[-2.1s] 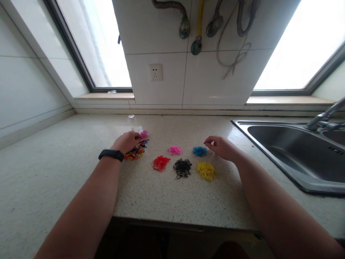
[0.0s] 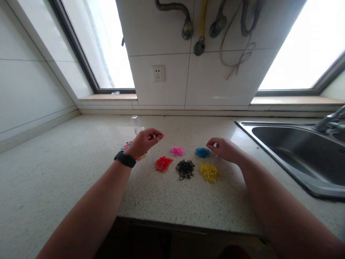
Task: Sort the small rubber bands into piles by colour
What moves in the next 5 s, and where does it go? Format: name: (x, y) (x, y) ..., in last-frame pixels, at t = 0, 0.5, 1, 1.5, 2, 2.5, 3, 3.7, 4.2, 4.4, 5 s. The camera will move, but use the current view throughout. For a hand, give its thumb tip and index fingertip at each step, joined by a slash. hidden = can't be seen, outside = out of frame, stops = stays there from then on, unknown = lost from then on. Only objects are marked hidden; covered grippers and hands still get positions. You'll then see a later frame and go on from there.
pink rubber band: (164, 136) (174, 146) (175, 148) (175, 152) hidden hidden hidden hidden hidden hidden hidden
black rubber band: hidden hidden hidden hidden hidden hidden hidden hidden (151, 140) (159, 136) (199, 132)
left hand: (162, 137)/(163, 137) (173, 147)/(172, 147) (173, 148)/(174, 149) (175, 152)/(175, 152) (174, 152)/(173, 151) (159, 138)/(159, 139) (136, 124)/(140, 126) (138, 124)/(142, 129) stops
right hand: (208, 146)/(208, 147) (208, 146)/(207, 148) (208, 146)/(208, 148) (208, 147)/(207, 148) (208, 147)/(207, 148) (208, 146)/(207, 147) (198, 137)/(195, 137) (152, 141)/(152, 140) (155, 138)/(155, 139) (163, 136)/(163, 136) (201, 136)/(201, 136)

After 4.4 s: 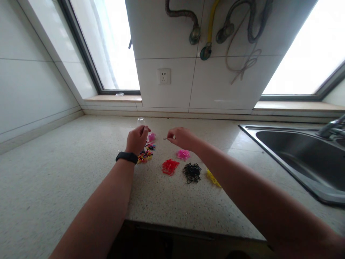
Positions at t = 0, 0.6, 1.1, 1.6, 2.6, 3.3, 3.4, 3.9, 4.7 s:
black rubber band: (165, 139) (207, 136) (211, 139) (207, 148) (192, 166) hidden hidden hidden hidden
left hand: (147, 127)/(150, 132) (148, 127)/(151, 132) (149, 128)/(152, 132) (153, 130)/(155, 134) (155, 131)/(157, 135) (152, 131)/(152, 135) (154, 137)/(151, 141) (152, 145)/(151, 145) (153, 138)/(150, 141)
right hand: (169, 139)/(169, 139) (209, 140)/(208, 140) (211, 142)/(212, 141) (211, 149)/(212, 148) (196, 166)/(194, 167) (199, 158)/(197, 159) stops

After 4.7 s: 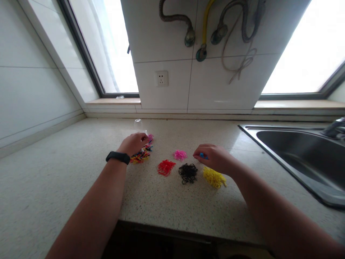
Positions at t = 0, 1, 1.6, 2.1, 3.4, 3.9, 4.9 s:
black rubber band: hidden hidden (152, 138) (162, 139) (175, 161) stops
left hand: (150, 139)/(147, 142) (147, 139)/(143, 145) (148, 134)/(148, 140) (157, 136)/(158, 141) (184, 150)/(184, 151) (183, 150)/(183, 149) (169, 146)/(171, 145)
right hand: (197, 157)/(195, 158) (197, 158)/(196, 159) (197, 157)/(196, 158) (196, 155)/(194, 157) (198, 141)/(197, 142) (198, 142)/(196, 143) (193, 155)/(190, 154)

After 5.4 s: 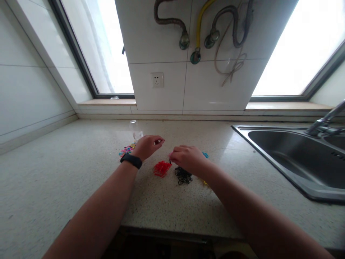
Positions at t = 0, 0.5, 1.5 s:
black rubber band: (170, 162) (170, 161) (193, 145)
right hand: (174, 159)/(174, 161) (175, 160)/(173, 162) (195, 143)/(195, 143)

